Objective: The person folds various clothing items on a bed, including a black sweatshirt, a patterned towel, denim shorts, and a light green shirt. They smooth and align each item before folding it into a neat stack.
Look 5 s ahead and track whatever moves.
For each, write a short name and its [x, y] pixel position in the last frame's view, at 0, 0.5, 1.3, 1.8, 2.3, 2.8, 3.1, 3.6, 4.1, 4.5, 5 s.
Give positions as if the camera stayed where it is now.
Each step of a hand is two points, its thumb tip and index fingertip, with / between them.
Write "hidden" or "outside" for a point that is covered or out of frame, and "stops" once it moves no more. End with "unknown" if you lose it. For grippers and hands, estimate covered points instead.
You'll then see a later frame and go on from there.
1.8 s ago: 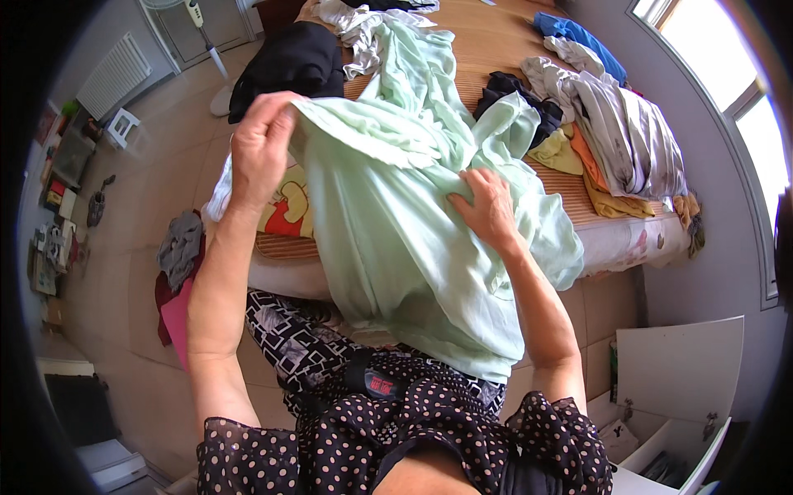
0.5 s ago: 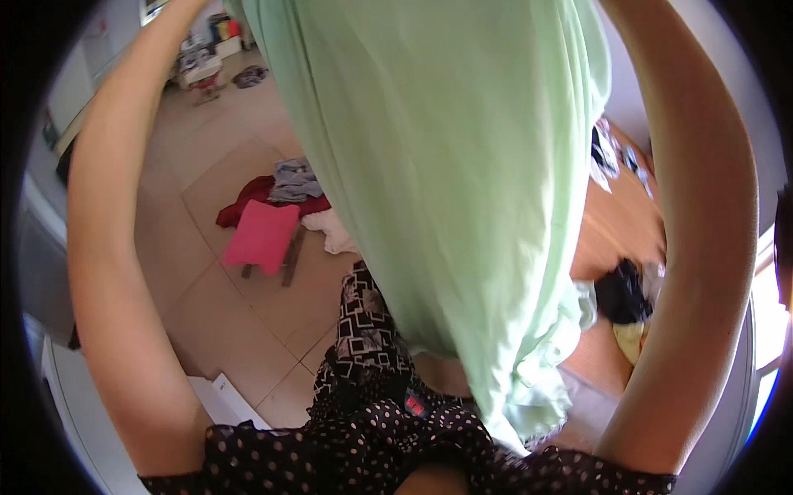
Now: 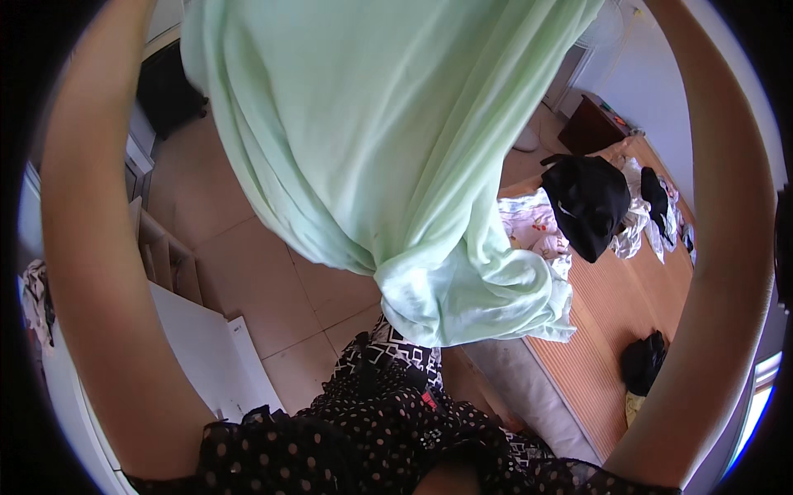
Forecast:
light green skirt: hidden hidden [487, 287] [483, 291] [488, 276] [457, 295] [449, 286] [417, 287] [402, 225] [242, 89] [481, 230]

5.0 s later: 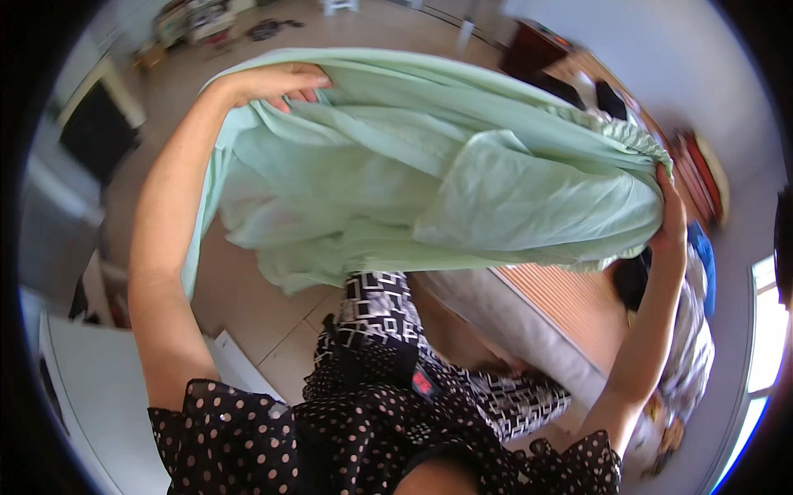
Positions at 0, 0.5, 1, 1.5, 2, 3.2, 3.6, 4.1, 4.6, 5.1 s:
light green skirt: [428, 173] [479, 227] [513, 228] [489, 264] [517, 260] [515, 265] [503, 264] [516, 275] [492, 242] [347, 179]
left hand: [323, 85]/[326, 87] [386, 175]/[406, 153] [395, 225]/[405, 197] [429, 360]/[444, 351] [432, 233]/[433, 193] [488, 224]/[495, 228] [545, 362]/[557, 347] [482, 235]/[482, 232] [467, 297]/[495, 298] [195, 58]/[210, 41]
right hand: [655, 165]/[629, 162] [601, 252]/[611, 243] [493, 281]/[492, 277] [611, 338]/[630, 311] [671, 420]/[672, 399] [606, 374]/[619, 361] [579, 369]/[582, 360] [581, 359]/[580, 346] [464, 249]/[456, 230] [355, 157]/[357, 118]

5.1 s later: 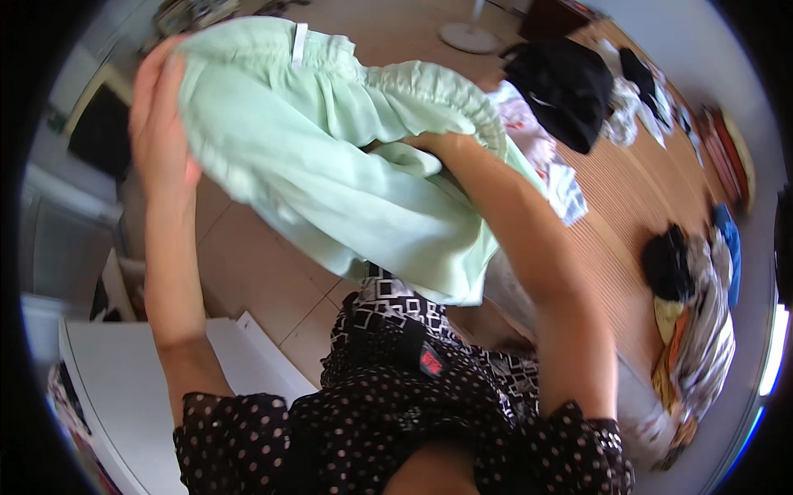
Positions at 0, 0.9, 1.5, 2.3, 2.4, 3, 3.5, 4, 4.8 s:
light green skirt: [347, 161] [417, 228] [427, 233] [378, 227] [381, 224] [379, 230] [326, 164] [260, 135] [283, 182]
left hand: [169, 64]/[183, 43] [363, 166]/[369, 167] [367, 166]/[372, 169] [274, 164]/[284, 158] [286, 172]/[294, 168] [326, 184]/[325, 186] [207, 101]/[211, 92] [164, 84]/[166, 75] [192, 108]/[196, 105]
right hand: [356, 135]/[354, 95] [499, 176]/[491, 164] [502, 260]/[493, 258] [419, 203]/[424, 199] [445, 169]/[437, 163] [474, 201]/[458, 187] [493, 128]/[466, 120] [401, 66]/[365, 61] [460, 151]/[442, 154]

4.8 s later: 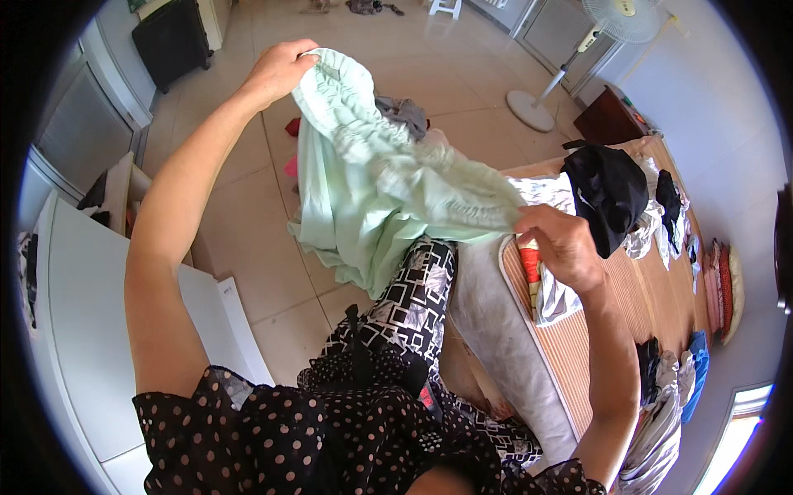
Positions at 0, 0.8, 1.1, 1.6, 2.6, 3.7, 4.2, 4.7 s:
light green skirt: [378, 179] [412, 265] [420, 271] [433, 257] [393, 30] [416, 108] [405, 122] [409, 156]
left hand: [314, 57]/[316, 57] [339, 212]/[337, 203] [366, 257]/[370, 246] [418, 261]/[427, 265] unknown
right hand: [540, 229]/[528, 225] [509, 313]/[500, 306] [506, 325]/[501, 315] [530, 291]/[532, 299] unknown

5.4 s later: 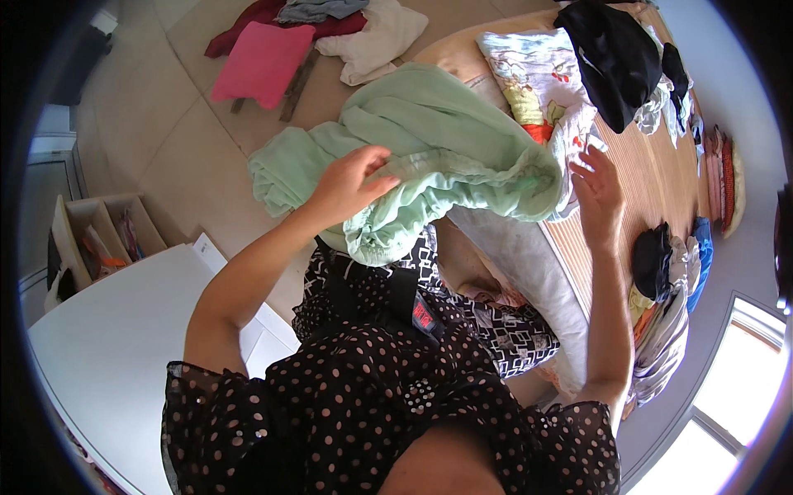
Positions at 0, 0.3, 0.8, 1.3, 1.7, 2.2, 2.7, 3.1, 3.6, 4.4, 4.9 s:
light green skirt: [415, 155] [409, 147] [377, 121] outside outside outside [496, 66] [462, 149] [468, 152] [349, 53] outside
left hand: [392, 180]/[386, 159] [415, 181]/[411, 164] [261, 120]/[264, 90] unknown
right hand: [578, 175]/[588, 150] [487, 225]/[488, 215] [544, 119]/[536, 106] unknown

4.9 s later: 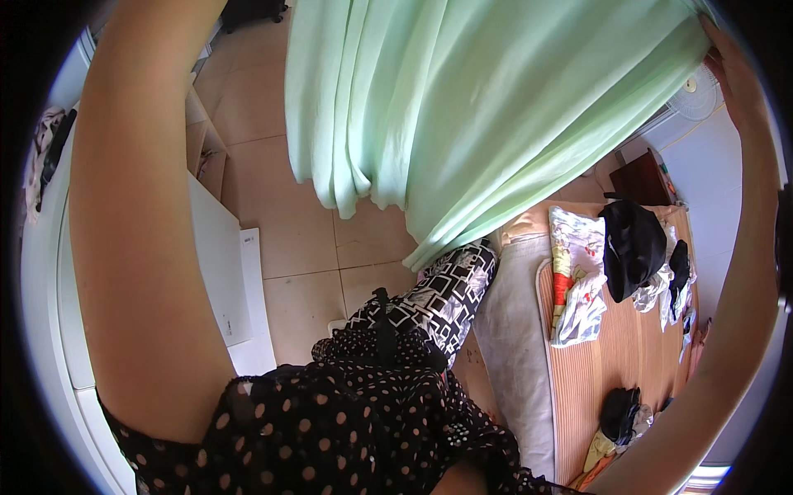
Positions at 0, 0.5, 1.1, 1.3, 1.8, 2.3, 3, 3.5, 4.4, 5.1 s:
light green skirt: [458, 99] [534, 133] [529, 313] [516, 332] [531, 335] [501, 332] [502, 335] [519, 339] [523, 336] [468, 341]
right hand: [701, 21]/[699, 21] [739, 146]/[722, 132] [537, 486]/[537, 480] [533, 485]/[535, 478] outside outside outside [527, 489]/[540, 481] [596, 473]/[602, 473] [559, 482]/[567, 473]

